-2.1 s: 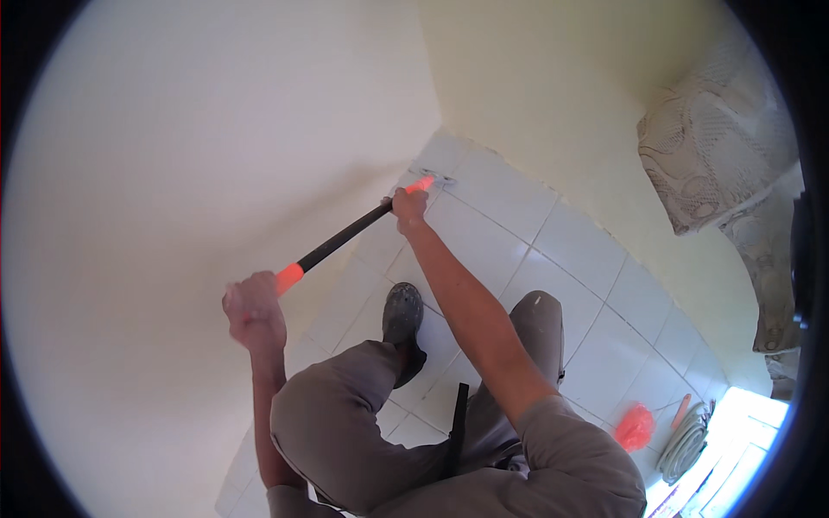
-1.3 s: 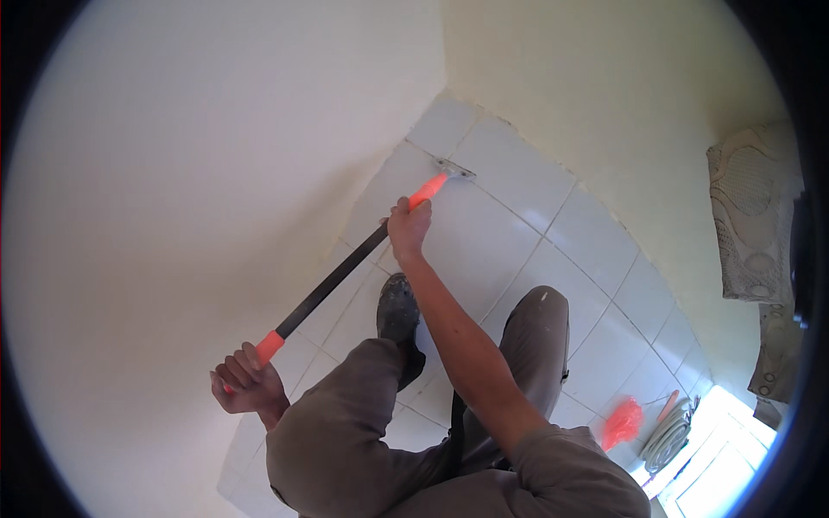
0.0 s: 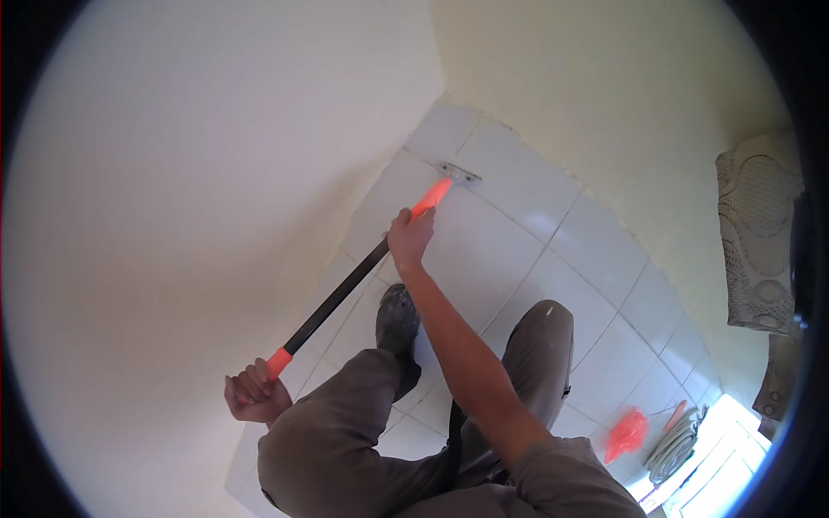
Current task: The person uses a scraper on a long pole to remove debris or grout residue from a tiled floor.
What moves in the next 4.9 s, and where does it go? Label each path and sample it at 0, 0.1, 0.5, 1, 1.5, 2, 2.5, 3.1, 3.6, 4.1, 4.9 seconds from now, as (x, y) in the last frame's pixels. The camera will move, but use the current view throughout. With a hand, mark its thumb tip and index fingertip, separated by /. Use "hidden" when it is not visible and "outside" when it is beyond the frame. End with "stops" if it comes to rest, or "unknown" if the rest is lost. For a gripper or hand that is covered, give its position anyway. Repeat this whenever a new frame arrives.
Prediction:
long-handled orange and black floor scraper: (354, 278) (353, 282) (354, 283) (354, 283) (348, 286) (343, 274) (344, 268) (348, 259) (345, 260) (344, 268) (362, 249)
left hand: (221, 373)/(243, 398) (220, 373)/(242, 397) (225, 376)/(249, 403) (229, 381)/(250, 404) (227, 386)/(247, 406) (227, 385)/(247, 408) (221, 377)/(243, 402) (228, 378)/(250, 403) (232, 371)/(251, 391) (217, 363)/(236, 387) (230, 343)/(251, 375)
right hand: (404, 204)/(420, 201) (404, 211)/(421, 207) (406, 209)/(427, 206) (402, 206)/(425, 201) (399, 206)/(417, 202) (378, 203)/(396, 197) (387, 190)/(397, 189) (392, 175)/(395, 182) (394, 170)/(397, 178) (406, 183)/(408, 191) (424, 162)/(424, 167)

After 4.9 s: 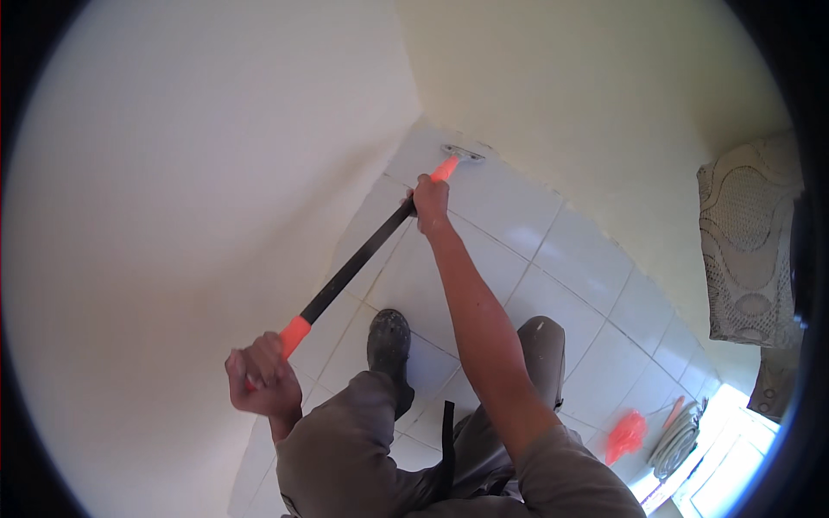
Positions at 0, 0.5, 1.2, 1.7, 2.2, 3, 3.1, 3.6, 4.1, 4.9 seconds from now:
long-handled orange and black floor scraper: (363, 255) (372, 254) (372, 248) (371, 224) (360, 217) (381, 237) (393, 245) (529, 223) (565, 227) (565, 221)
left hand: (230, 347)/(252, 381) (241, 354)/(263, 390) (238, 336)/(258, 374) (228, 296)/(244, 334) (233, 287)/(247, 320) (367, 290)/(339, 267) (443, 260)/(427, 215) (544, 227)/(537, 211) (562, 243)/(549, 221) (538, 217)/(534, 211)
right hand: (417, 174)/(417, 179) (420, 169)/(418, 175) (420, 170)/(419, 176) (429, 161)/(426, 164) (421, 152)/(416, 159) (469, 187)/(480, 154) (470, 278)/(490, 179) (641, 326)/(623, 319) (706, 301)/(693, 329) (698, 284)/(690, 311)

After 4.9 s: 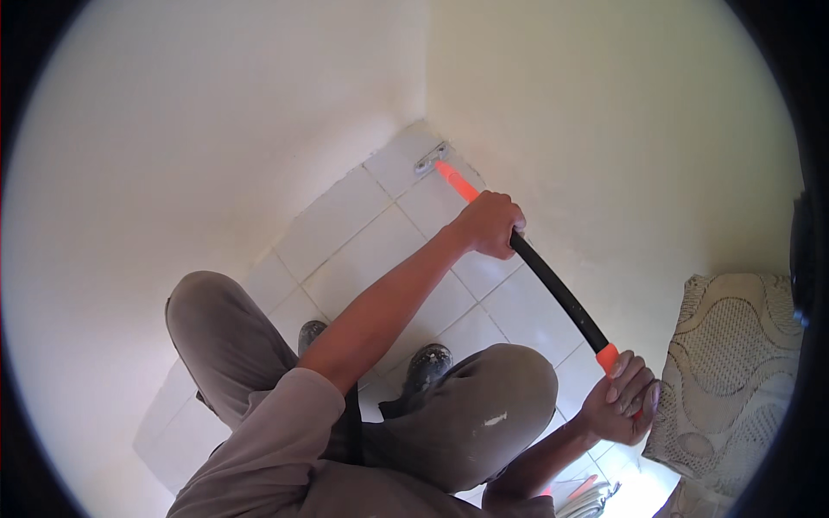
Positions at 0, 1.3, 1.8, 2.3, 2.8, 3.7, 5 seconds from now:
long-handled orange and black floor scraper: (531, 259) (527, 259) (516, 242) (515, 246) (504, 258) (555, 335) (551, 326)
left hand: (505, 243)/(504, 235) (491, 240)/(494, 230) (480, 220)/(479, 209) (482, 226)/(479, 214) (469, 239)/(467, 230) (534, 312)/(536, 306) (516, 299)/(521, 292)
right hand: (652, 387)/(631, 411) (659, 382)/(631, 405) (641, 350)/(622, 378) (640, 358)/(619, 386) (624, 340)/(611, 370) (654, 450)/(645, 459) (646, 438)/(650, 437)

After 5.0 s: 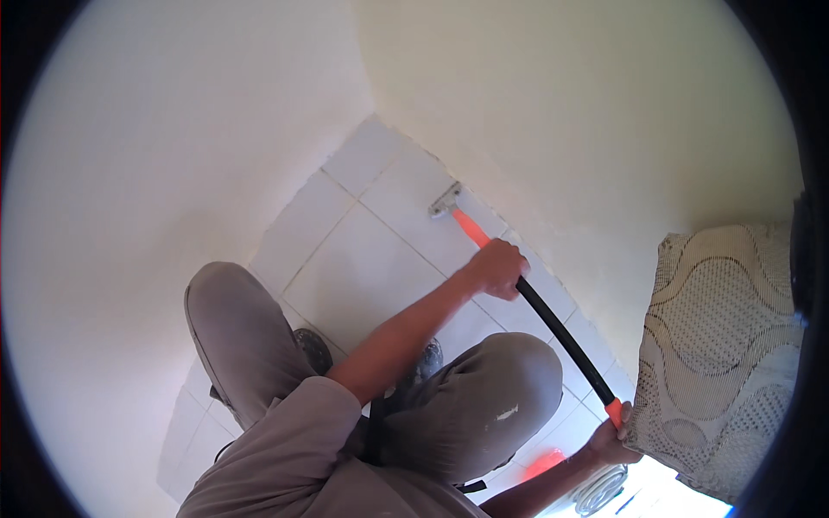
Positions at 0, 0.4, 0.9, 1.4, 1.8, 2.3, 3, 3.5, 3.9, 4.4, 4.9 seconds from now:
long-handled orange and black floor scraper: (538, 303) (526, 300) (506, 278) (509, 275) (496, 265) (497, 266) (548, 329) (503, 280) (561, 354) (545, 327) (537, 319)
left hand: (502, 282)/(506, 275) (492, 278)/(497, 271) (471, 252)/(474, 247) (471, 249)/(472, 242) (460, 241)/(462, 234) (459, 238)/(462, 232) (519, 309)/(520, 303) (472, 261)/(473, 256) (535, 325)/(533, 320) (511, 302)/(516, 299) (508, 294)/(512, 290)
right hand: (646, 406)/(651, 406) (637, 413)/(622, 427) (626, 393)/(613, 419) (629, 386)/(614, 415) (622, 376)/(607, 403) (618, 378)/(600, 405) (651, 437)/(634, 460) (638, 394)/(622, 417) (656, 460)/(636, 481) (648, 435)/(632, 455) (644, 430)/(627, 454)

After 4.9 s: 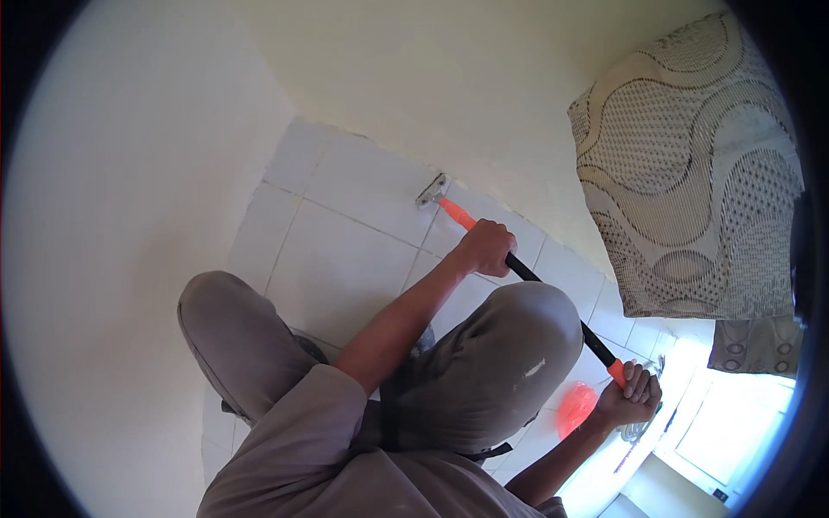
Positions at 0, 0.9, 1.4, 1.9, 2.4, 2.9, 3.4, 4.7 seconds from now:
long-handled orange and black floor scraper: (531, 278) (529, 275) (519, 263) (510, 249) (479, 243) (556, 308) (554, 298) (537, 282)
left hand: (498, 258)/(501, 254) (495, 257)/(497, 252) (483, 240)/(485, 235) (472, 230)/(474, 224) (443, 218)/(444, 214) (531, 290)/(525, 282) (525, 277)/(520, 270) (505, 269)/(504, 260)
right hand: (655, 374)/(641, 399) (656, 378)/(642, 402) (651, 364)/(638, 390) (648, 350)/(634, 378) (626, 336)/(611, 360) (657, 405)/(643, 426) (661, 393)/(648, 414) (651, 384)/(639, 405)

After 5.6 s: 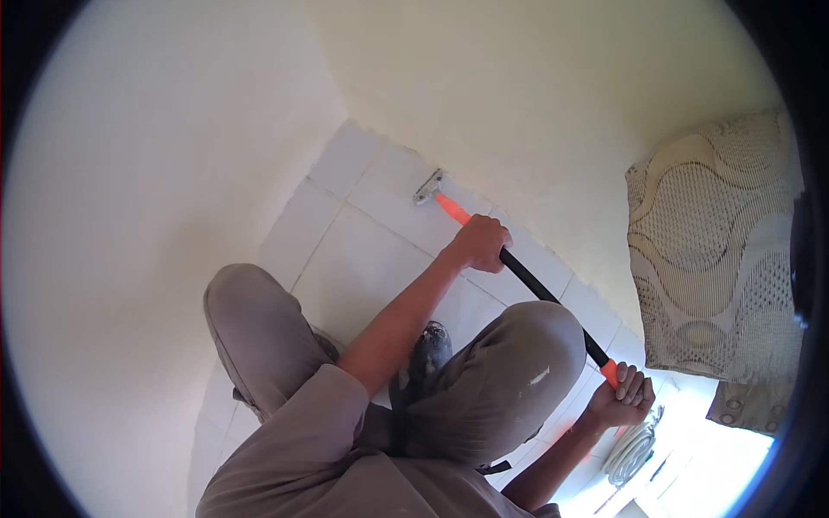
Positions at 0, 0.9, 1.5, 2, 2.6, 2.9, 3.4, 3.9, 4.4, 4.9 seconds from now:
long-handled orange and black floor scraper: (525, 276) (513, 272) (530, 279) (527, 276) (543, 291) (563, 404) (534, 430) (551, 408) (544, 388) (540, 378)
left hand: (491, 257)/(492, 251) (483, 256)/(485, 248) (492, 256)/(492, 250) (490, 252)/(491, 245) (500, 258)/(500, 252) (551, 354)/(552, 353) (525, 381)/(527, 381) (538, 353)/(538, 352) (524, 339)/(526, 337) (520, 335)/(522, 332)
right hand: (647, 380)/(632, 405) (643, 375)/(632, 401) (642, 381)/(633, 405) (637, 380)/(626, 400) (655, 406)/(635, 426) outside outside (579, 515)/outside (582, 496)/(563, 508) (581, 492)/(562, 504)

